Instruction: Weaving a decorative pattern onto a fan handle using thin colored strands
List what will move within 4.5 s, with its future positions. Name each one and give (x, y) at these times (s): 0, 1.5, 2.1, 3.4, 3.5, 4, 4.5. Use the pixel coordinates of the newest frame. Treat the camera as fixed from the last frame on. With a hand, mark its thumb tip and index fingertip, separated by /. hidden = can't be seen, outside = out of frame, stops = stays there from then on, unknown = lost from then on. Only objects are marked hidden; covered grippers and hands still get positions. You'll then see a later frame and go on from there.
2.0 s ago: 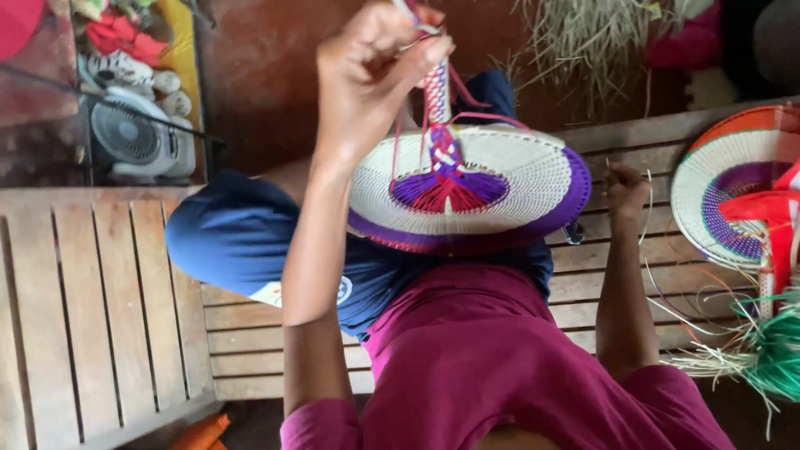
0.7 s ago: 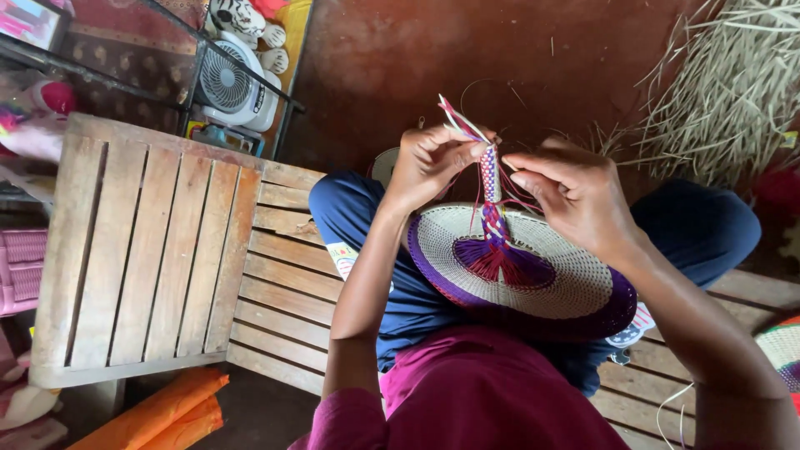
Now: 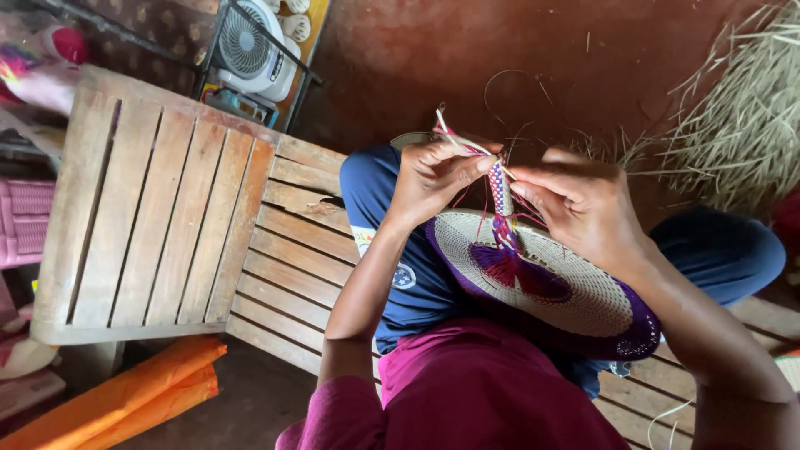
purple and white woven hand fan: (519, 260) (533, 254) (535, 253) (527, 251) stops
thin wooden weaving pick: (509, 172) (527, 168) (524, 169) (519, 167) stops
left hand: (495, 166)/(497, 153) (513, 168)/(515, 149) (510, 167)/(515, 150) (507, 150)/(511, 144) (508, 150)/(510, 143) (500, 177)/(505, 174) (506, 205)/(508, 195)
right hand: (519, 184)/(503, 169) (530, 176)/(527, 167) (524, 171)/(523, 172) (521, 171)/(521, 167) stops

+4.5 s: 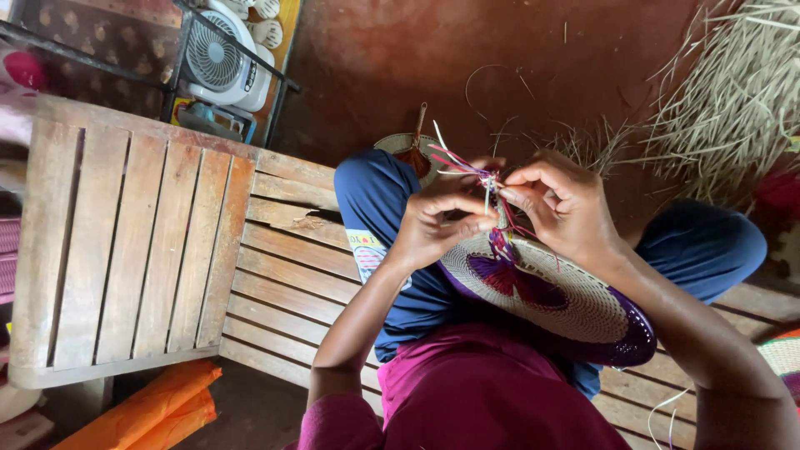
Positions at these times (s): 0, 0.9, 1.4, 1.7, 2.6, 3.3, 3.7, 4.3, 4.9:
purple and white woven hand fan: (515, 271) (516, 268) (510, 271) (508, 268) (510, 270) (515, 270) (518, 271) (527, 266) (532, 266)
thin wooden weaving pick: (501, 185) (491, 188) (485, 190) (488, 185) (490, 187) (493, 187) (484, 224) (509, 177) (520, 187)
left hand: (497, 226)/(498, 216) (501, 199)/(494, 191) (476, 188)/(469, 176) (462, 179)/(456, 168) (477, 179)/(471, 171) (484, 183)/(477, 174) (489, 179)/(484, 170) (496, 173)/(493, 163) (514, 168)/(507, 161)
right hand: (503, 187)/(506, 183) (492, 208)/(491, 196) (494, 201)/(488, 177) (505, 181)/(494, 184) (518, 185)/(493, 194) (526, 184)/(510, 204) (508, 226)/(499, 228) (537, 184)/(518, 177) (529, 205)/(529, 204)

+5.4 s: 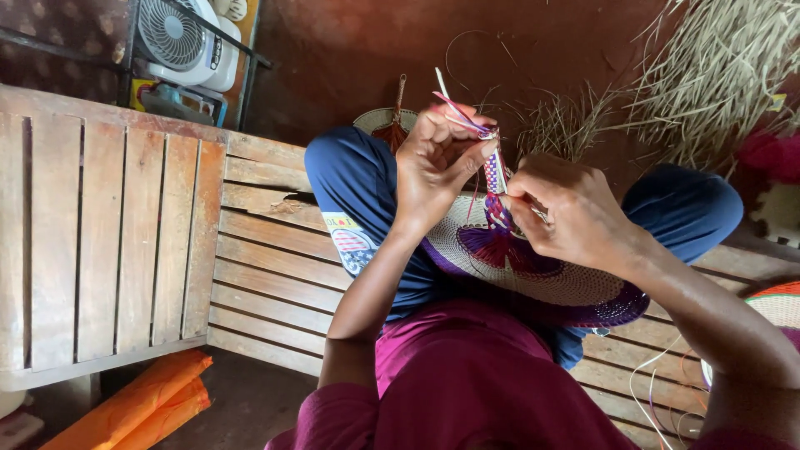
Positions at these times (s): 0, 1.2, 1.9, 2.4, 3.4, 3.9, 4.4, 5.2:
thin wooden weaving pick: (538, 210) (498, 158) (493, 159) (494, 153) (488, 158) stops
left hand: (494, 146)/(475, 113) (477, 141)/(477, 124) (473, 141)/(472, 123) (470, 140)/(469, 120) (476, 140)/(475, 125) (469, 145)/(469, 127) (471, 141)/(470, 126) (472, 133)/(469, 118)
right hand: (514, 199)/(518, 208) (509, 172)/(498, 159) (508, 172)/(487, 155) (519, 170)/(493, 153) (510, 169)/(484, 156) (500, 163)/(483, 163) (510, 169)/(484, 163) (508, 166)/(487, 164)

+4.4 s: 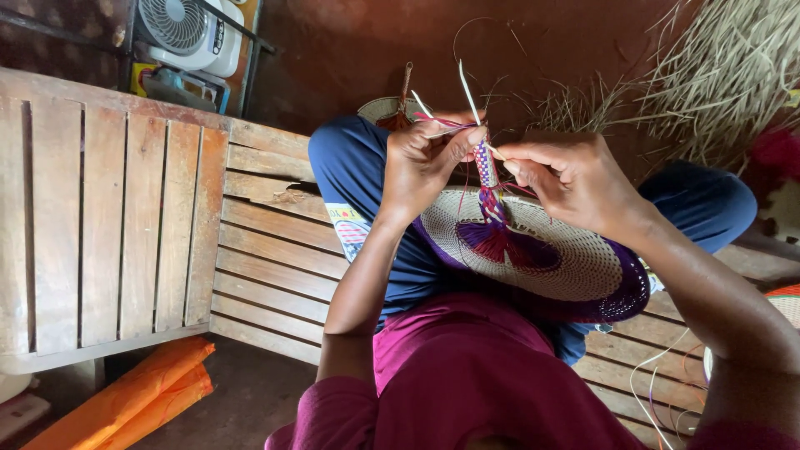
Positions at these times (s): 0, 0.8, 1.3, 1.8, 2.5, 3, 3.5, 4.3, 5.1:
purple and white woven hand fan: (508, 238) (507, 233) (505, 233) (507, 241) (505, 239) (502, 242) (501, 241) (497, 243) (490, 250)
thin wooden weaving pick: (496, 153) (497, 147) (493, 146) (494, 152) (494, 151) (485, 151) (488, 154) (486, 148) (478, 156)
left hand: (480, 134)/(479, 119) (482, 126)/(479, 110) (481, 131)/(476, 110) (477, 137)/(477, 122) (484, 139)/(484, 122) (470, 138)/(471, 130) (472, 141)/(476, 127) (472, 145)/(476, 131) (466, 157)/(469, 140)
right hand: (520, 164)/(493, 157) (518, 161)/(496, 159) (504, 159)/(495, 154) (507, 158)/(498, 156) (502, 155)/(494, 157) (502, 147)/(489, 159) (500, 165)/(490, 160) (502, 145)/(493, 152) (489, 149)/(481, 156)

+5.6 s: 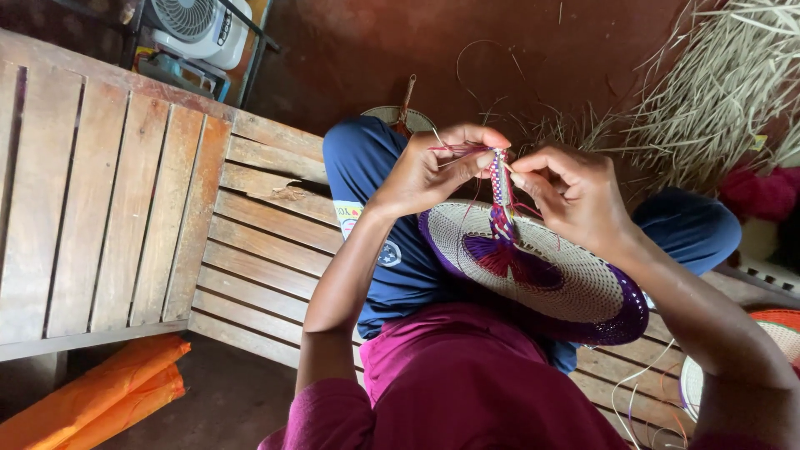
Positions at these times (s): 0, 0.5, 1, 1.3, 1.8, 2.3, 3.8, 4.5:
purple and white woven hand fan: (514, 252) (511, 250) (515, 252) (513, 250) (513, 249) (516, 247) (531, 243) (539, 241)
thin wooden weaving pick: (508, 167) (505, 166) (502, 164) (504, 165) (506, 164) (514, 176) hidden (560, 155)
left hand: (493, 161)/(504, 143) (505, 178)/(495, 177) (511, 209)/(505, 203) (492, 161)/(482, 154) (493, 153)/(491, 148) (496, 149)/(494, 144) (512, 154)/(511, 143) (531, 157)/(524, 125)
right hand: (517, 175)/(509, 169) (513, 167)/(507, 166) (512, 169)/(505, 165) (513, 170)/(508, 168) (529, 164)/(515, 180) (528, 183)/(509, 174) (527, 164)/(530, 156) (553, 199)/(552, 197)

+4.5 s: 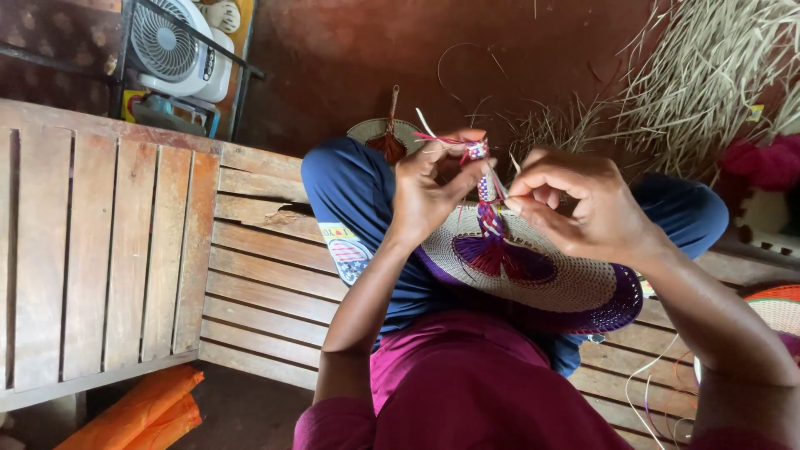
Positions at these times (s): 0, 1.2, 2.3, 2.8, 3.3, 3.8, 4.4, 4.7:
thin wooden weaving pick: (515, 164) (488, 175) (483, 173) (478, 170) stops
left hand: (492, 166)/(481, 136) (473, 160)/(468, 139) (466, 163)/(466, 142) (461, 162)/(465, 146) (496, 203)/(491, 193) (485, 191)/(477, 185) (486, 199)/(478, 188) (469, 175)/(459, 171)
right hand: (514, 207)/(511, 205) (496, 186)/(480, 174) (487, 174)/(482, 176) (481, 172)/(479, 173) (482, 169)/(478, 171) (482, 176)/(476, 170) stops

